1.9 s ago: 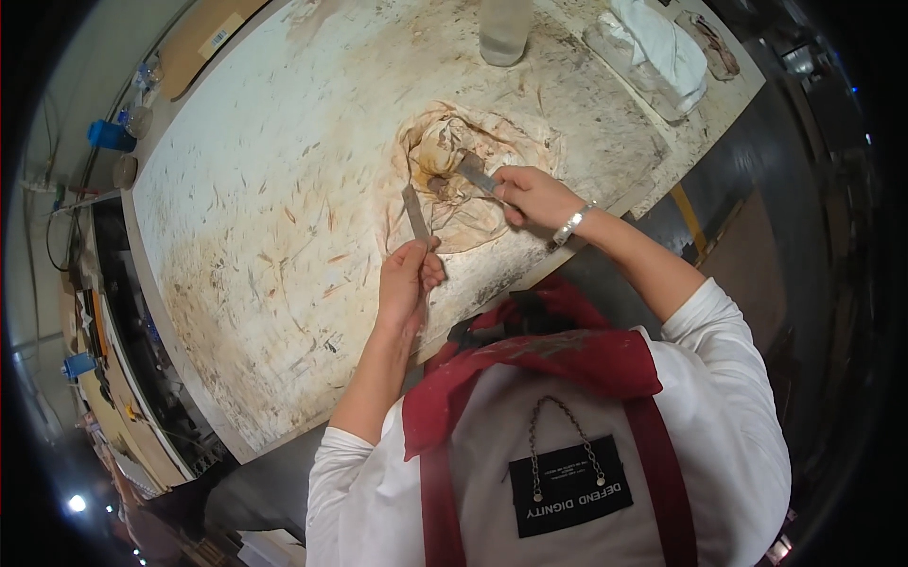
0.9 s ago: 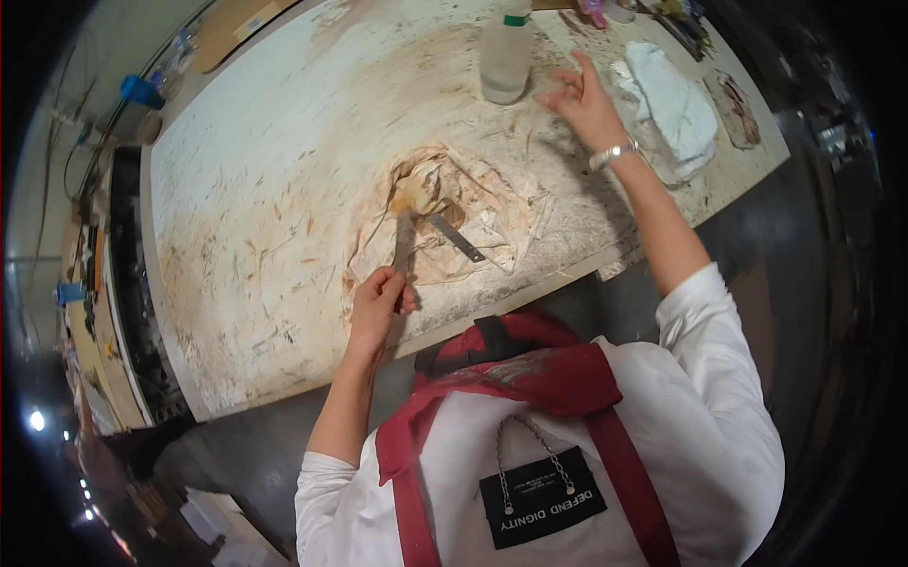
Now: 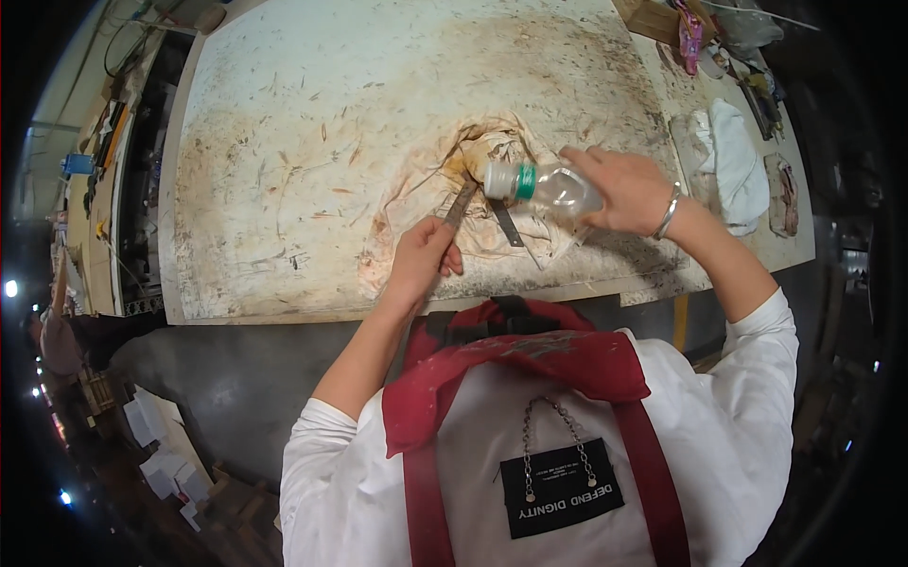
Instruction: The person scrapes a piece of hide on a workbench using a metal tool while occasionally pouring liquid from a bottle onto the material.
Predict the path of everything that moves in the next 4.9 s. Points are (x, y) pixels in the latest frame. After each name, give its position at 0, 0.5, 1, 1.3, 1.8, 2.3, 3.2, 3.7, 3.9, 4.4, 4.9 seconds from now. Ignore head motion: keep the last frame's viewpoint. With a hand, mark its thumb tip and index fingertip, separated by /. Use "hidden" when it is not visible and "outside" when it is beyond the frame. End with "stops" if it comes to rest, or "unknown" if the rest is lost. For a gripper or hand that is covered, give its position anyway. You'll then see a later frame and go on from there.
clear plastic bottle with green label: (556, 189) (538, 216) (548, 188) (536, 205) (542, 201) (546, 200) (566, 199) (561, 192) (550, 202) (571, 193) (668, 67)
left hand: (450, 225)/(453, 241) (464, 226)/(463, 237) (468, 228)/(465, 239) (469, 226)/(467, 240) (465, 225)/(460, 237) (445, 229)/(457, 212) (452, 238)/(464, 226) (460, 223)/(464, 212) (428, 206)/(423, 214) (440, 208)/(439, 231) (421, 217)/(425, 234)
right hand: (592, 218)/(571, 154) (578, 238)/(552, 181) (581, 217)/(562, 154) (578, 230)/(556, 168) (581, 225)/(564, 161) (585, 228)/(569, 166) (599, 225)/(592, 176) (592, 222)/(587, 173) (582, 233)/(577, 179) (592, 229)/(588, 169) (647, 74)/(676, 63)

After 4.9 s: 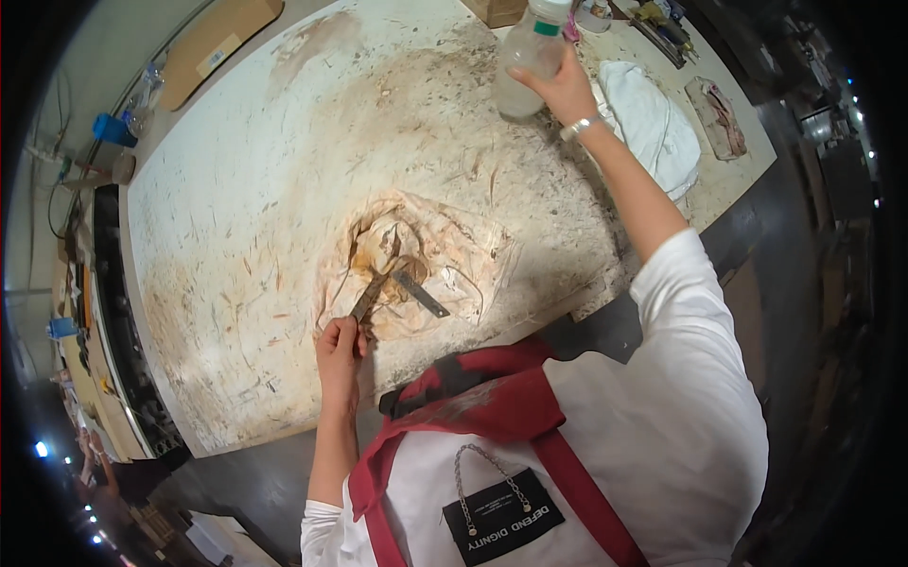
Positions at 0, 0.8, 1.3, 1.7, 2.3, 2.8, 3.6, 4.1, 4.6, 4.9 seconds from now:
long metal blade: (367, 299) (380, 297) (381, 291) (382, 286) (387, 296) (386, 301) (388, 303) (386, 306) (392, 308) (397, 306)
dark metal blade with a hole: (420, 295) (416, 284) (400, 288) (385, 305) (392, 298) (388, 316) (383, 325) (393, 300) (388, 318) (392, 314)
clear plastic bottle with green label: (531, 57) (499, 91) stops
left hand: (351, 317)/(361, 330) (375, 319)/(385, 331) (382, 313)/(388, 326) (384, 309)/(386, 324) (390, 318)/(391, 333) (384, 325)/(387, 338) (386, 327)/(388, 342) (386, 328)/(388, 344) (378, 323)/(394, 337) (391, 324)/(410, 334)
right hand: (513, 73)/(543, 42) (443, 302)/(454, 290) (437, 297)/(438, 291) (433, 312)/(426, 299) (427, 306)/(430, 298) (427, 321)/(432, 314) (427, 330)/(430, 327) (422, 309)/(428, 308) (417, 315)/(419, 325) (425, 312)/(424, 324)

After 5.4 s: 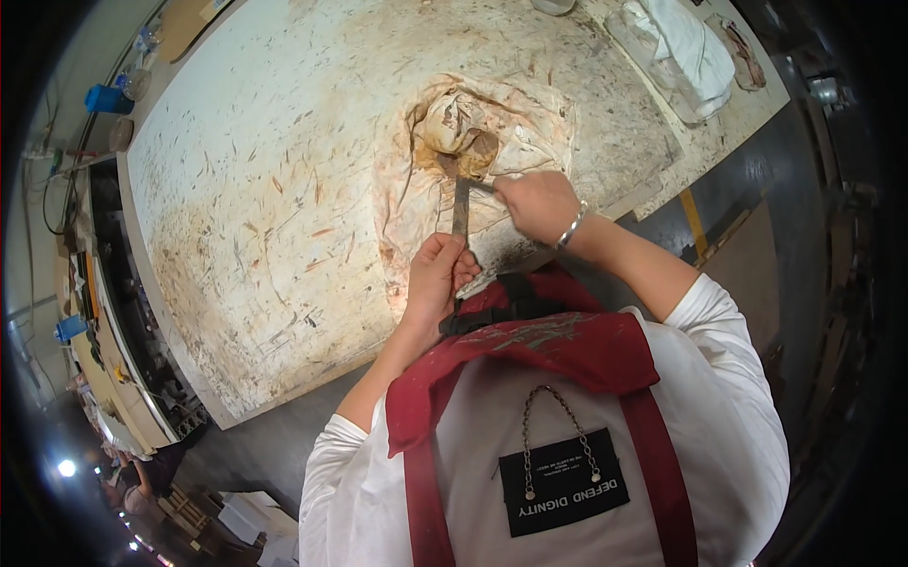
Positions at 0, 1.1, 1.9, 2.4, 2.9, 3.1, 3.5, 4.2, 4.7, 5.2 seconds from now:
long metal blade: (461, 208) (441, 230) (440, 221) (448, 219) (422, 163) (390, 189) (353, 202) (397, 151) (409, 169) (418, 201)
dark metal blade with a hole: (482, 186) (481, 178) (584, 136) (604, 73) stops
stained beige rag: (467, 159) (467, 159) (467, 159) (467, 159) (483, 160) (474, 167) (435, 190) (451, 187) (456, 189) (454, 197)
left hand: (457, 234)/(461, 243) (434, 258)/(436, 270) (433, 248)/(435, 263) (443, 248)/(449, 261) (421, 202)/(427, 216) (394, 231)/(399, 237) (371, 235)/(376, 237) (390, 180)/(394, 183) (405, 199)/(410, 205) (410, 223)/(418, 232)
right hand: (506, 196)/(511, 198) (508, 193)/(511, 201) (598, 142)/(598, 154) (585, 111)/(602, 78) (533, 141)/(535, 100) (525, 134)/(530, 102) (445, 244)/(427, 213) (434, 260)/(421, 255) (495, 182)/(512, 155) (456, 182)/(455, 149)

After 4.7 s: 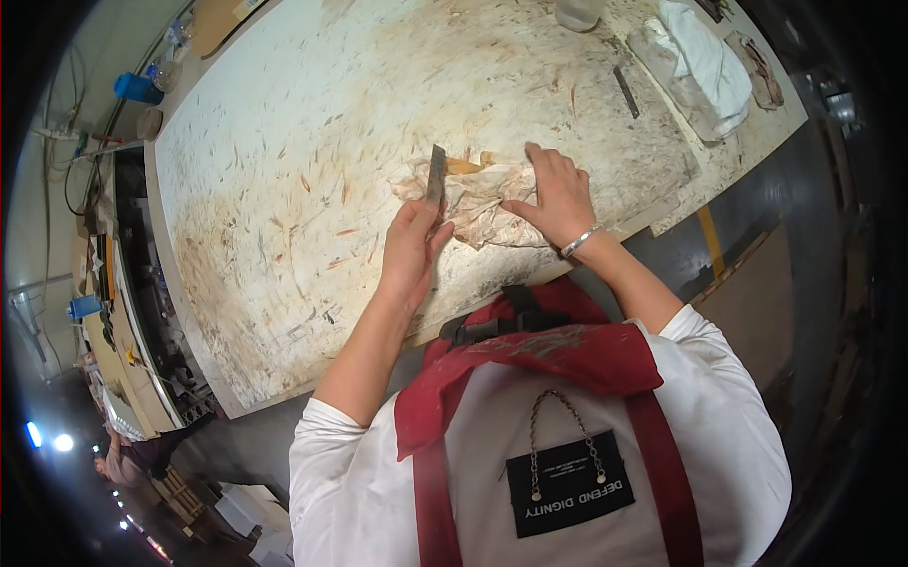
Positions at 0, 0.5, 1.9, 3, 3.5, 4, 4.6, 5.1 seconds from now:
long metal blade: (436, 176) (442, 208) (437, 197) (450, 190) (451, 188) (446, 193) (441, 206) (429, 208)
stained beige rag: (480, 198) (481, 204) (471, 190) (444, 175) (447, 176) (448, 167) (435, 174) (420, 165)
left hand: (431, 205)/(434, 211) (434, 228)/(441, 238) (439, 224)/(440, 240) (452, 195)/(456, 207) (456, 200)/(457, 211) (446, 199)/(450, 211) (449, 216)/(453, 223) (435, 218)/(439, 227)
right hand: (518, 194)/(535, 168) (480, 191)/(481, 159) (493, 174)/(492, 159) (466, 175)/(460, 178) (472, 173)/(468, 176) (463, 173)/(456, 174) (459, 199)/(446, 200) (458, 194)/(443, 193)

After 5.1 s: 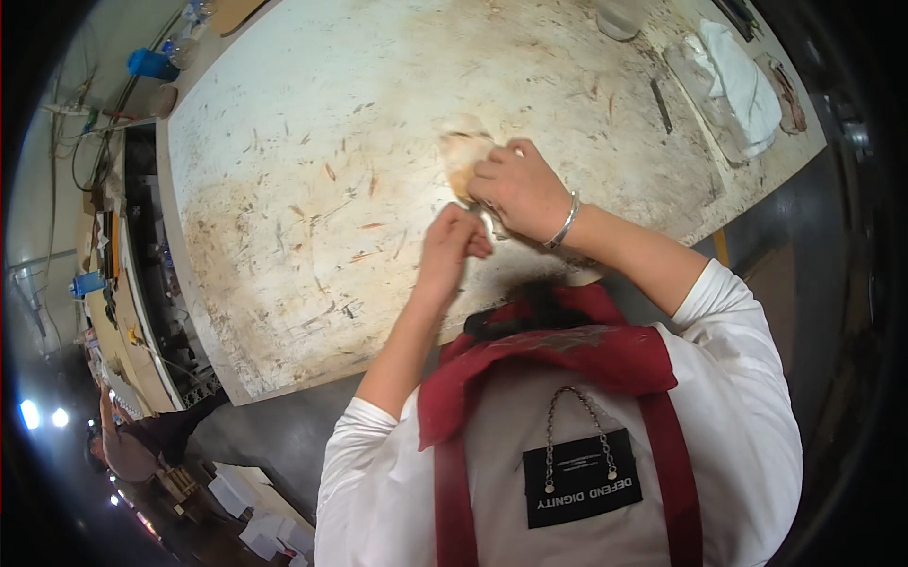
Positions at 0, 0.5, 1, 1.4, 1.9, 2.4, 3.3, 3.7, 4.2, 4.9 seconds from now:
long metal blade: (467, 207) (494, 166) (496, 192) (502, 193) (529, 166) (523, 143) (468, 197) (456, 188) (441, 176) (506, 193)
stained beige rag: (470, 164) (530, 162) (512, 149) (520, 169) (549, 179) (557, 181) (521, 186) (524, 183) (538, 193) (562, 201)
left hand: (473, 217)/(476, 227) (487, 193)/(486, 206) (491, 214)/(487, 226) (500, 208)/(492, 220) (524, 209)/(505, 208) (516, 173)/(516, 186) (458, 228)/(459, 240) (509, 201)/(512, 210) (438, 213)/(442, 220) (498, 225)/(503, 232)
right hand: (497, 195)/(481, 192) (533, 147)/(532, 137) (524, 166)/(510, 167) (525, 171)/(504, 167) (551, 165)/(549, 158) (556, 161)/(555, 155) (526, 175)/(515, 170) (524, 188)/(516, 186) (548, 186)/(545, 164) (638, 40)/(686, 26)

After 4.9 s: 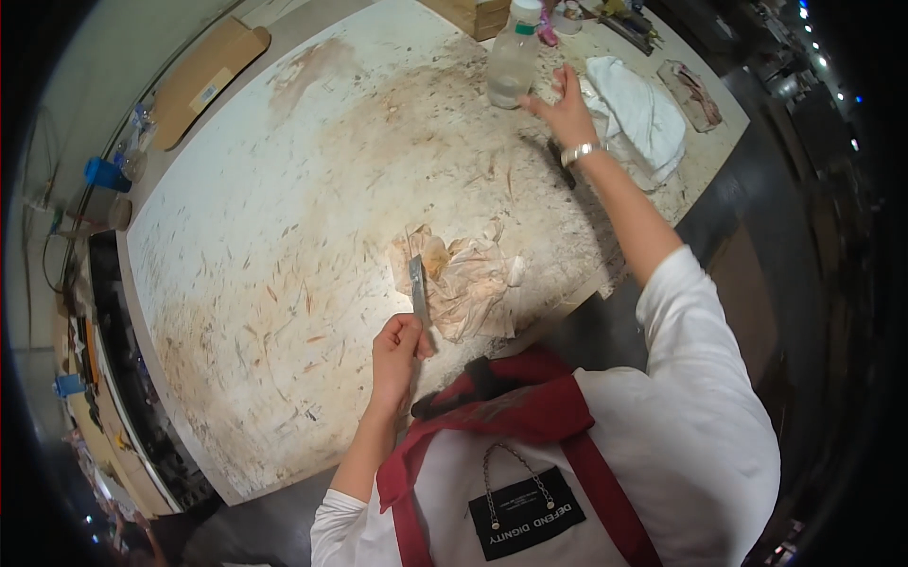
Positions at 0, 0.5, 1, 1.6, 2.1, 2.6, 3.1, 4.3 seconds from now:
long metal blade: (418, 289) (425, 289) (436, 278) (450, 268) (450, 267) (446, 269) (448, 284) (446, 288)
clear plastic bottle with green label: (514, 60) (536, 85) (507, 272) (518, 255) (520, 276) (522, 273) (525, 277) (552, 99)
left hand: (417, 320)/(424, 324) (421, 321)/(428, 330) (441, 305)/(442, 323) (451, 294)/(451, 310) (456, 295)/(450, 310) (436, 300)/(427, 304) (435, 308)/(430, 302) (424, 313)/(427, 315)
right hand: (518, 102)/(566, 66) (528, 85)/(537, 40) (543, 299)/(505, 237) (550, 288)/(526, 221) (553, 303)/(526, 240) (551, 308)/(532, 245) (559, 310)/(536, 244) (539, 111)/(563, 58)

